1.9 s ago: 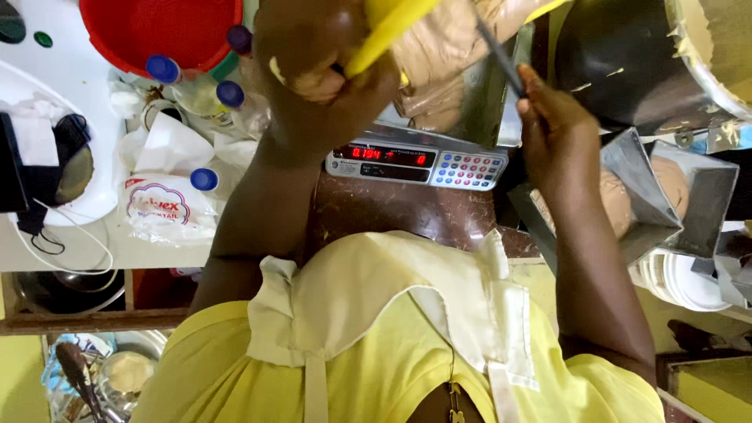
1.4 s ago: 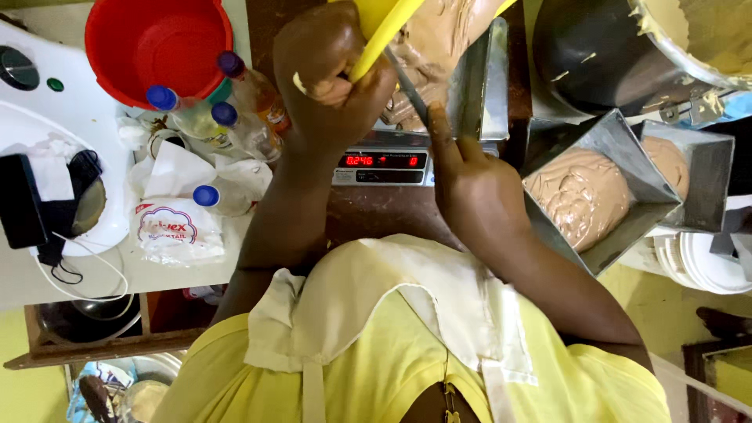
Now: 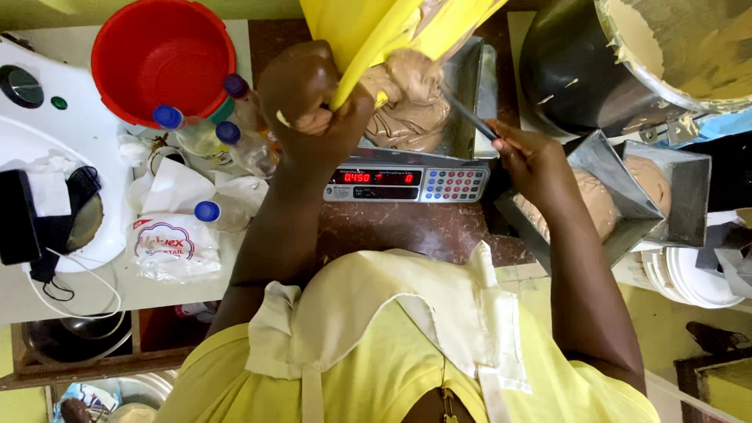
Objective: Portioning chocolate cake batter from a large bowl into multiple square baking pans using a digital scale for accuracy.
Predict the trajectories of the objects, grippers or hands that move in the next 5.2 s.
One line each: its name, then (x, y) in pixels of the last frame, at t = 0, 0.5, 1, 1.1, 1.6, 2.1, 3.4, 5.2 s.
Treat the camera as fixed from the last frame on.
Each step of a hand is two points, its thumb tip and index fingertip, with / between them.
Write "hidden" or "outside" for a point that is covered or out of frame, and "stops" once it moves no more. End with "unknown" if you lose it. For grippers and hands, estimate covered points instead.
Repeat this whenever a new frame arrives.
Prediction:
large yellow plastic bowl: (394, 33) (465, 61) (352, 52) (337, 60) (290, 91) (320, 91) (197, 69) (294, 92)
black-handled spatula: (452, 103) (464, 112) (476, 121) (482, 115) (461, 132) (465, 111) (445, 109) (449, 137)
left hand: (345, 76)/(333, 109) (398, 112)/(352, 147) (320, 64)/(320, 80) (285, 61)/(287, 90) (228, 73)/(222, 113) (223, 57)/(194, 49) (123, 87)/(101, 123) (181, 49)/(156, 57)
right hand: (496, 143)/(487, 122) (514, 130)/(504, 117) (517, 169)/(516, 142) (527, 167)/(522, 140) (497, 177)/(497, 155) (493, 172)/(488, 145) (480, 143)/(470, 123) (487, 190)/(479, 167)

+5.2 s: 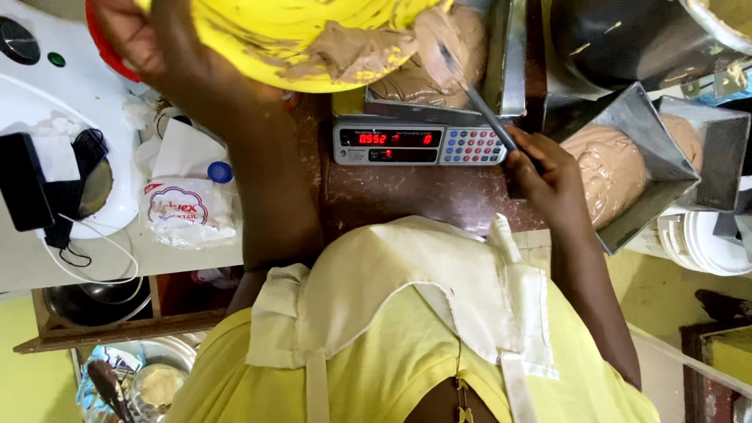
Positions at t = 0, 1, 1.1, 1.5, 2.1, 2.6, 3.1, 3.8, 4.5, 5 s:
large yellow plastic bowl: (311, 35) (313, 21) (293, 17) (298, 12) (344, 6) (179, 23) (280, 68) (290, 275) (246, 387) (226, 322)
black-handled spatula: (472, 94) (521, 30) (469, 63) (491, 45) (410, 112) (487, 93) (423, 156) (662, 162) (474, 198) (454, 153)
square metal baking pan: (611, 168) (611, 168) (611, 168) (611, 168) (611, 168) (611, 168) (611, 168) (605, 170) (445, 236) (415, 187)
left hand: outside (213, 7)/(194, 20) (214, 13)/(191, 36) outside/(197, 8) (261, 5)/(255, 51) (81, 84)/(109, 117) (166, 116)/(177, 121) outside/(178, 401) outside outside
right hand: (512, 152)/(504, 128) (569, 80)/(563, 51) (535, 108)/(525, 82) (536, 106)/(536, 74) (465, 154)/(448, 132) (513, 150)/(516, 128) (481, 207)/(476, 188) (622, 211)/(636, 244) (496, 241)/(507, 250) (467, 191)/(472, 204)

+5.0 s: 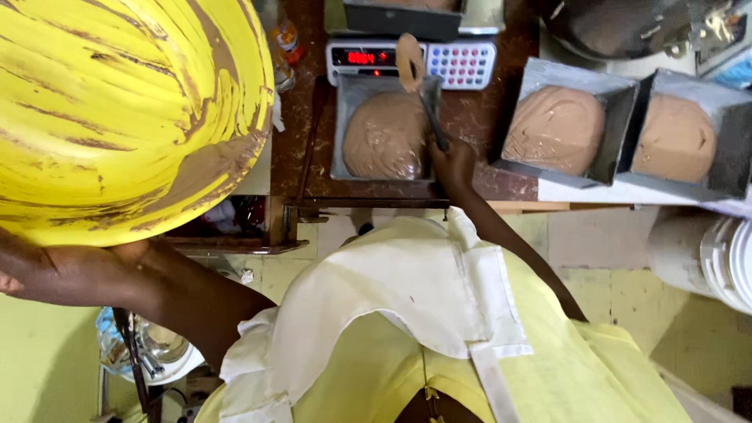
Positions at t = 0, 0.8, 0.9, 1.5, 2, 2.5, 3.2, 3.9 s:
large yellow plastic bowl: (123, 112) (213, 76) (217, 76) (220, 92) (255, 91) (291, 86) (260, 79) (266, 92)
black-handled spatula: (423, 100) (463, 109) (432, 129) (613, 126) (574, 149) (401, 146) (368, 141) (352, 126)
square metal baking pan: (564, 125) (552, 126) (528, 132) (502, 132) stops
square metal baking pan: (687, 135) (687, 135) (687, 135) (685, 133) (643, 130) (636, 129) stops
left hand: outside/(7, 219) (97, 149)/(107, 161) (97, 153)/(108, 160) (116, 168)/(104, 166) (167, 134)/(170, 154) (224, 120)/(221, 147) (211, 114)/(219, 138) (216, 126)/(218, 158)
right hand: (435, 140)/(440, 154) (480, 162)/(482, 157) (463, 171)/(460, 158) (608, 183)/(637, 151) (592, 188)/(602, 157) (448, 180)/(438, 158) (417, 181)/(406, 164) (408, 163)/(396, 136)

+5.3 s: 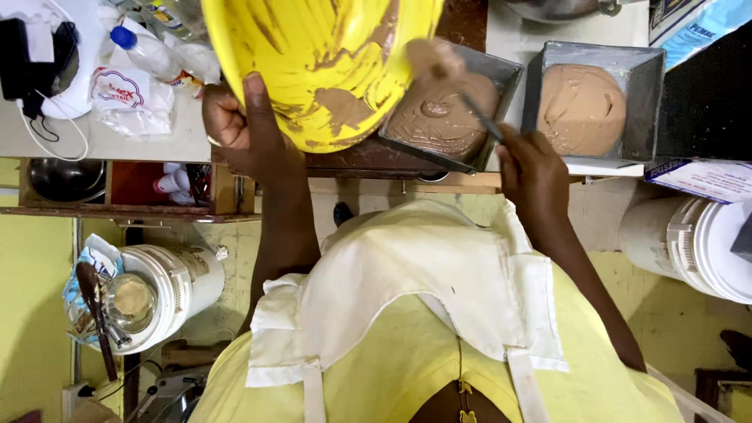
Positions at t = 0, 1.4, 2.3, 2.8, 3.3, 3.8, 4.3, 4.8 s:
large yellow plastic bowl: (320, 61) (382, 84) (220, 54) (95, 104) (121, 40) (159, 11) (136, 18) (133, 43)
black-handled spatula: (461, 94) (415, 137) (586, 136) (627, 138) (527, 69) (316, 24) (296, 136) (293, 81)
left hand: (252, 84)/(247, 118) (313, 95)/(302, 130) (139, 106)/(150, 129) (4, 194)/(47, 210) (44, 91)/(68, 126) (114, 63)/(106, 103) (25, 34)/(59, 73) (32, 71)/(64, 101)
right hand: (502, 148)/(500, 126) (468, 185)/(460, 161) (594, 193)/(600, 184) (624, 192)/(623, 194) (538, 143)/(521, 135) (383, 89)/(356, 51) (346, 163)/(337, 152) (355, 133)/(338, 96)

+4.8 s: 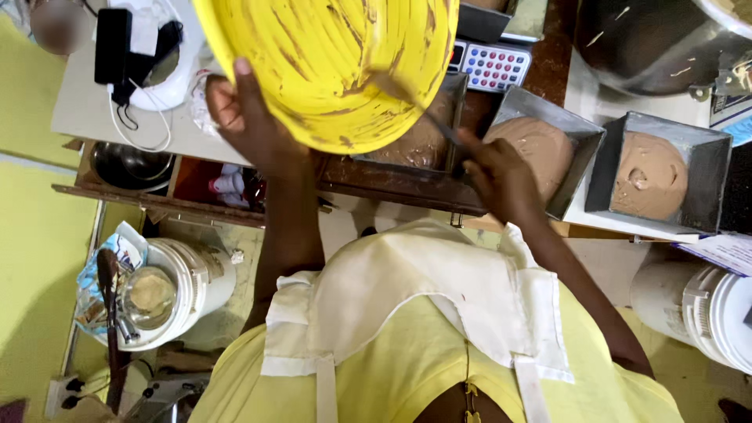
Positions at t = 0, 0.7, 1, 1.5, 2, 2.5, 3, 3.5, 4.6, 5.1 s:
large yellow plastic bowl: (329, 61) (327, 52) (307, 35) (329, 44) (370, 59) (374, 49) (299, 33) (278, 32) (311, 48) (358, 55)
black-handled spatula: (421, 110) (545, 76) (469, 133) (526, 100) (445, 126) (426, 134) (510, 25) (516, 2) (452, 135) (449, 37)
left hand: (242, 73)/(251, 101) (208, 51)/(214, 80) (197, 55)/(204, 68) (247, 76)/(244, 103) (305, 72)/(296, 109) (330, 77)/(318, 113) (241, 76)/(248, 101) (205, 68)/(214, 111) (264, 79)/(268, 110) (295, 104)/(279, 145)
right hand: (468, 165)/(463, 130) (579, 142)/(579, 110) (534, 172)/(519, 153) (556, 133)/(536, 103) (498, 168)/(489, 143) (483, 179)/(471, 154) (524, 93)/(522, 83) (521, 41)/(517, 50) (482, 180)/(482, 169) (509, 91)/(505, 89)

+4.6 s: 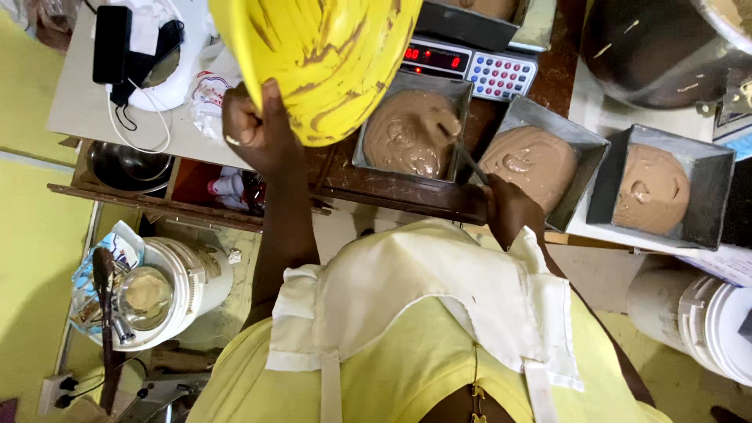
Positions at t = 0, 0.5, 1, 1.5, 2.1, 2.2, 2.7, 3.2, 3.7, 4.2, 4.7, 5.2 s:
large yellow plastic bowl: (317, 56) (367, 68) (382, 57) (435, 51) (422, 37) (425, 39) (419, 57) (386, 65) (340, 72) (312, 61) (322, 53) (350, 60)
black-handled spatula: (456, 143) (456, 47) (444, 77) (412, 112) (367, 113) (372, 118) (465, 54) (398, 132) (451, 119) (498, 86) (456, 109) (419, 138)
left hand: (269, 87)/(271, 118) (301, 115)/(283, 155) (273, 83)/(268, 120) (296, 70)/(283, 102) (294, 69)/(300, 105) (308, 80)/(303, 118) (340, 130)/(310, 161) (311, 98)/(297, 143) (258, 94)/(249, 136) (208, 80)/(215, 90) (232, 83)/(229, 71) (301, 93)/(300, 119)
right hand: (485, 190)/(485, 179) (516, 104)/(511, 101) (499, 119)/(493, 106) (479, 140)/(461, 130) (436, 180)/(419, 192) (441, 175)/(411, 179) (497, 116)/(493, 120) (449, 185)/(441, 176) (484, 163)/(467, 165) (515, 157)/(516, 136) (490, 178)/(486, 154) (466, 193)/(451, 179)

